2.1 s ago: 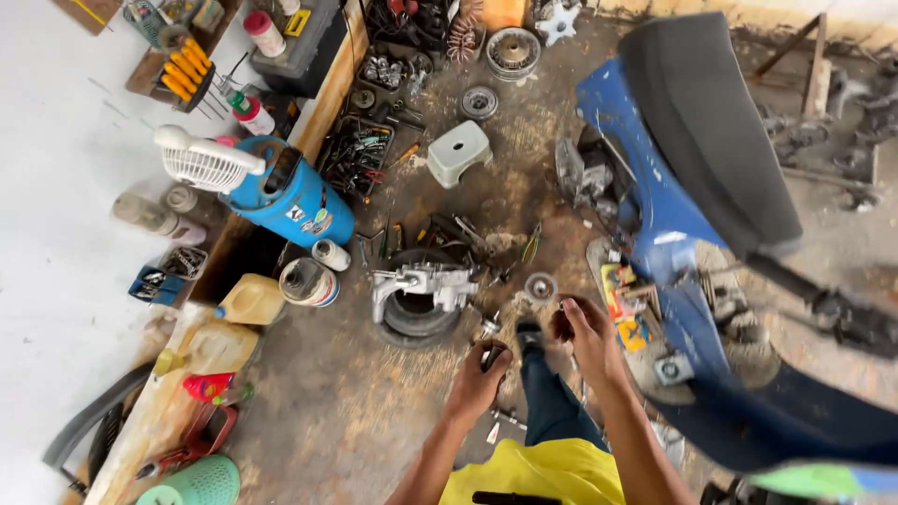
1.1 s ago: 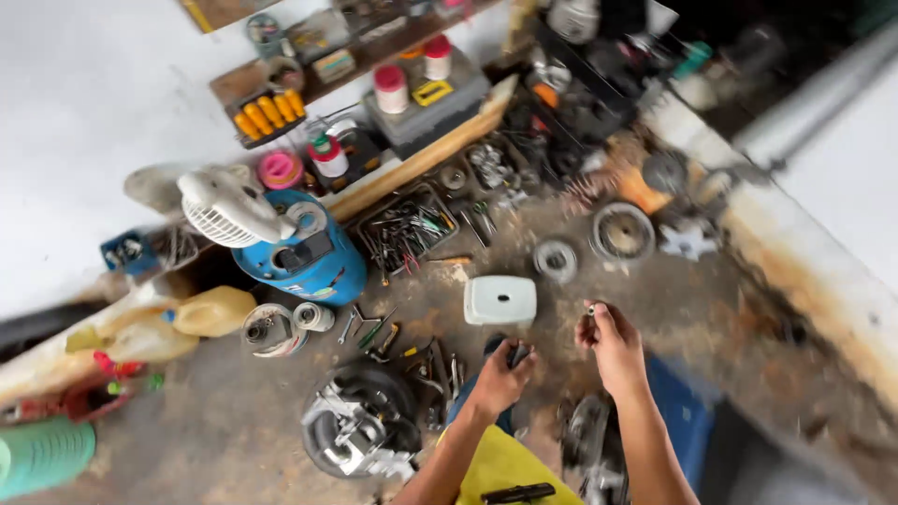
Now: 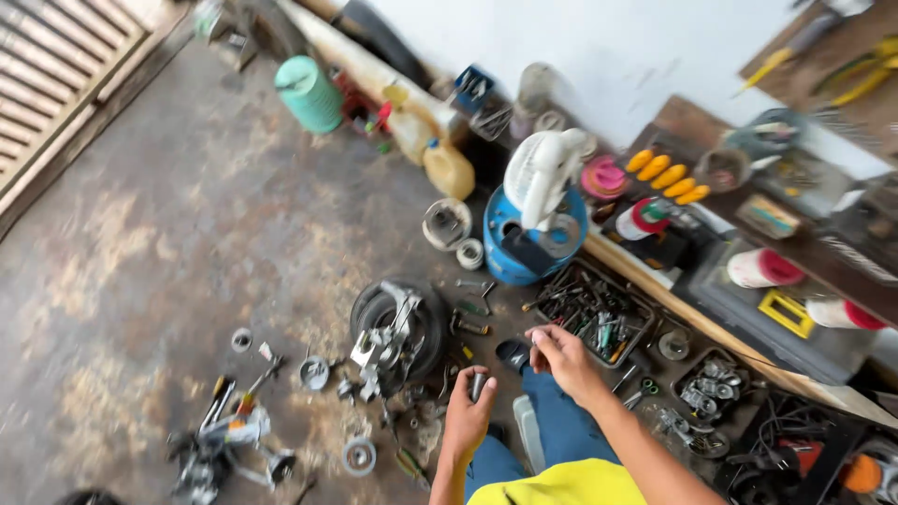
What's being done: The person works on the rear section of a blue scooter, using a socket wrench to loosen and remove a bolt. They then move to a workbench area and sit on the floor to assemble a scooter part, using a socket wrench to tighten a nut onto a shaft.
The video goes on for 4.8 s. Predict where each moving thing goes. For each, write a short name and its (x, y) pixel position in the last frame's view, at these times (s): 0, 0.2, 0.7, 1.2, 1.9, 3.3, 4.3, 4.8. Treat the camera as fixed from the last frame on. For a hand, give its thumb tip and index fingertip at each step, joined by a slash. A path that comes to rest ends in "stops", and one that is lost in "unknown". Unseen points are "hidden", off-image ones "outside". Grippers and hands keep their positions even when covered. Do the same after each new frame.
small hex nut: (535, 338) (509, 336) (459, 373) (456, 326) (486, 330) (462, 375) (413, 433) (409, 432)
dark cylindrical socket tool: (477, 386) (462, 391) (434, 444) (464, 369) (481, 347) (475, 365) stops
left hand: (491, 385)/(486, 375) (476, 389)/(471, 379) (449, 442)/(443, 429) (472, 369)/(465, 361) (488, 348)/(474, 346) (450, 393)/(451, 404) (396, 435)/(376, 414) (399, 436)/(378, 437)
right hand: (539, 337)/(528, 339) (512, 332)/(503, 342) (462, 368)/(457, 377) (458, 327)/(461, 330) (489, 332)/(486, 330) (463, 374)/(465, 372) (417, 435)/(414, 432) (413, 431)/(407, 431)

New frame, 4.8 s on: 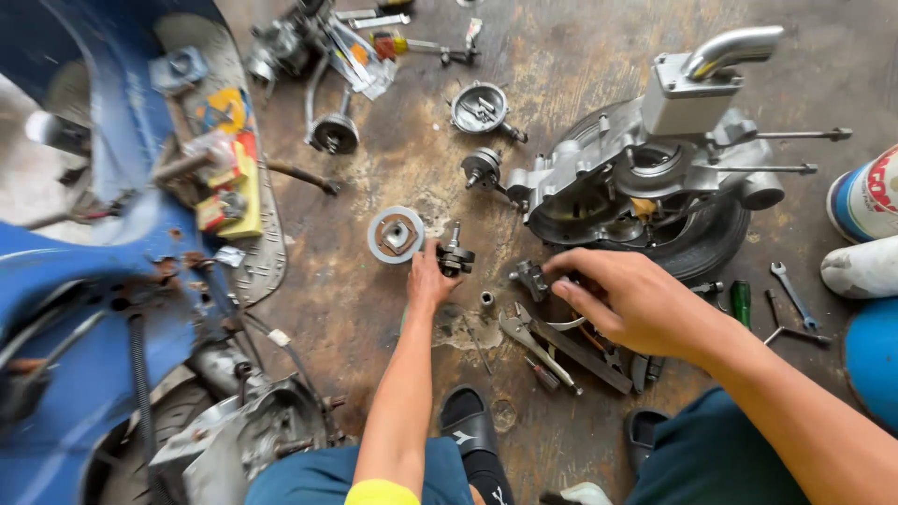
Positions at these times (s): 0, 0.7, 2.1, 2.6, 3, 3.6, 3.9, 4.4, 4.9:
steel crankshaft: (453, 258) (475, 434) (466, 428) (416, 436) (409, 442) (405, 449) (407, 446) (424, 411) (432, 418)
small hex nut: (553, 278) (562, 396) (533, 401) (532, 446) (522, 442) (520, 438) (519, 436) (518, 399) (523, 417)
left hand: (456, 279)/(441, 246) (458, 405)/(489, 375) (462, 426)/(457, 378) (449, 440)/(404, 405) (447, 447)/(401, 412) (448, 452)/(402, 421) (451, 450)/(403, 418) (458, 410)/(409, 381) (467, 420)/(423, 388)
right hand: (564, 287)/(549, 272) (578, 400)/(552, 399) (549, 408)/(520, 396) (533, 462)/(528, 439) (527, 461)/(524, 435) (522, 456)/(516, 430) (517, 449)/(515, 429) (528, 421)/(515, 374) (525, 430)/(514, 402)

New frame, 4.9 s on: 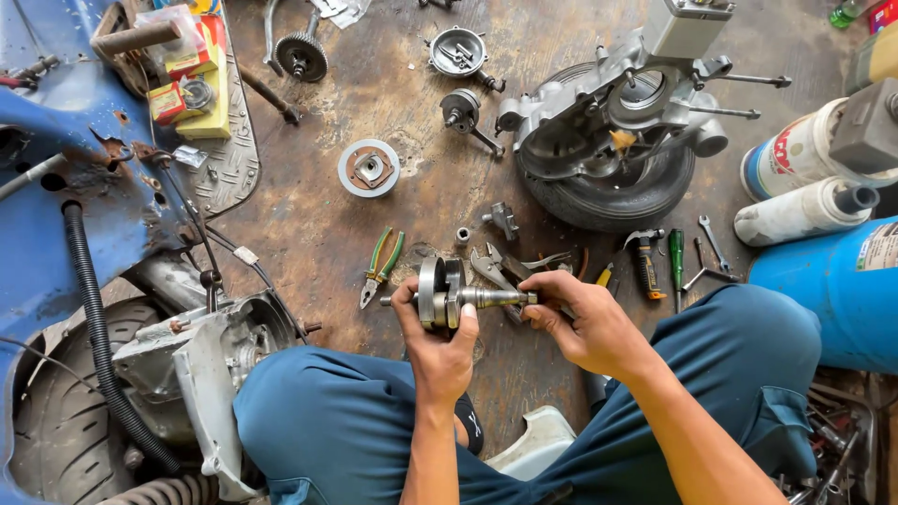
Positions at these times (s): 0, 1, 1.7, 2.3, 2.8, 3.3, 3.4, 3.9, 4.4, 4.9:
steel crankshaft: (449, 295) (452, 301) (476, 322) (456, 310) stops
small hex nut: (530, 297) (533, 302) (536, 322) (542, 312) (545, 314) (539, 310) stops
left hand: (472, 310)/(427, 282) (470, 306)/(449, 281) (465, 305)/(473, 307) (471, 315)/(440, 286) (471, 314)/(451, 286) (473, 311)/(448, 287) (467, 310)/(447, 288) (463, 311)/(441, 286) (465, 309)/(448, 289) (470, 305)/(448, 288)
right hand: (532, 309)/(522, 285) (534, 314)/(523, 291) (533, 339)/(520, 305) (536, 327)/(528, 296) (534, 329)/(534, 306) (537, 306)/(534, 304) (532, 307)/(530, 300) (543, 322)/(543, 298) (542, 326)/(541, 299) (546, 316)/(539, 294)

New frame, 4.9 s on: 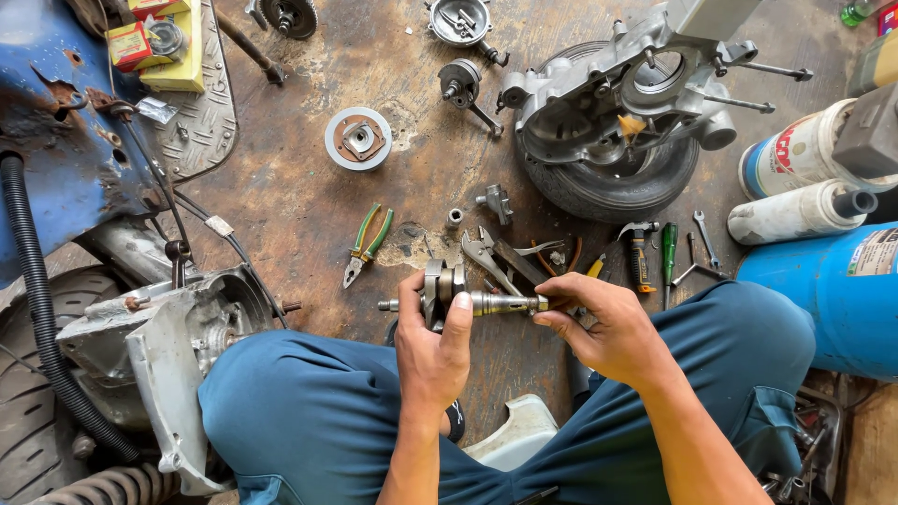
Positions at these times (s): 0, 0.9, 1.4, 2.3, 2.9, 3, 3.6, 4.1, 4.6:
small hex nut: (542, 303) (545, 311) (542, 306) (543, 306) (541, 306) (542, 308) (544, 308) (546, 302) (577, 296)
right hand: (546, 313)/(541, 289) (553, 304)/(550, 323) (546, 318)/(537, 296) (546, 313)/(532, 295) (547, 313)/(537, 307) (549, 307)/(544, 323) (557, 284)/(562, 333) (548, 310)/(539, 308) (572, 310)/(568, 280)

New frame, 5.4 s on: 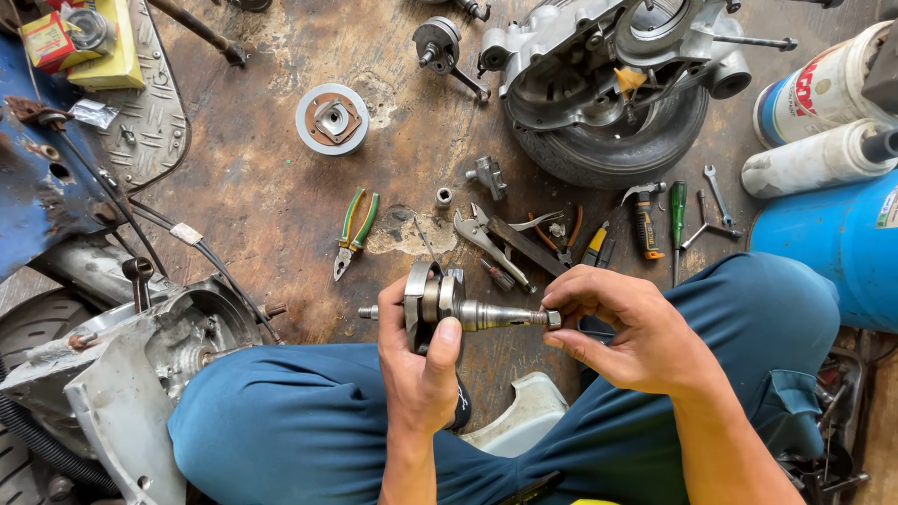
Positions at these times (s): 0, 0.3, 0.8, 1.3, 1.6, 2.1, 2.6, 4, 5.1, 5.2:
right hand: (552, 343)/(550, 308) (551, 344)/(550, 309) (549, 340)/(548, 308) (545, 334)/(543, 309) (545, 327)/(545, 311) (548, 330)/(541, 300) (548, 329)/(541, 296) (538, 328)/(544, 303) (532, 330)/(531, 298) (534, 330)/(538, 298)

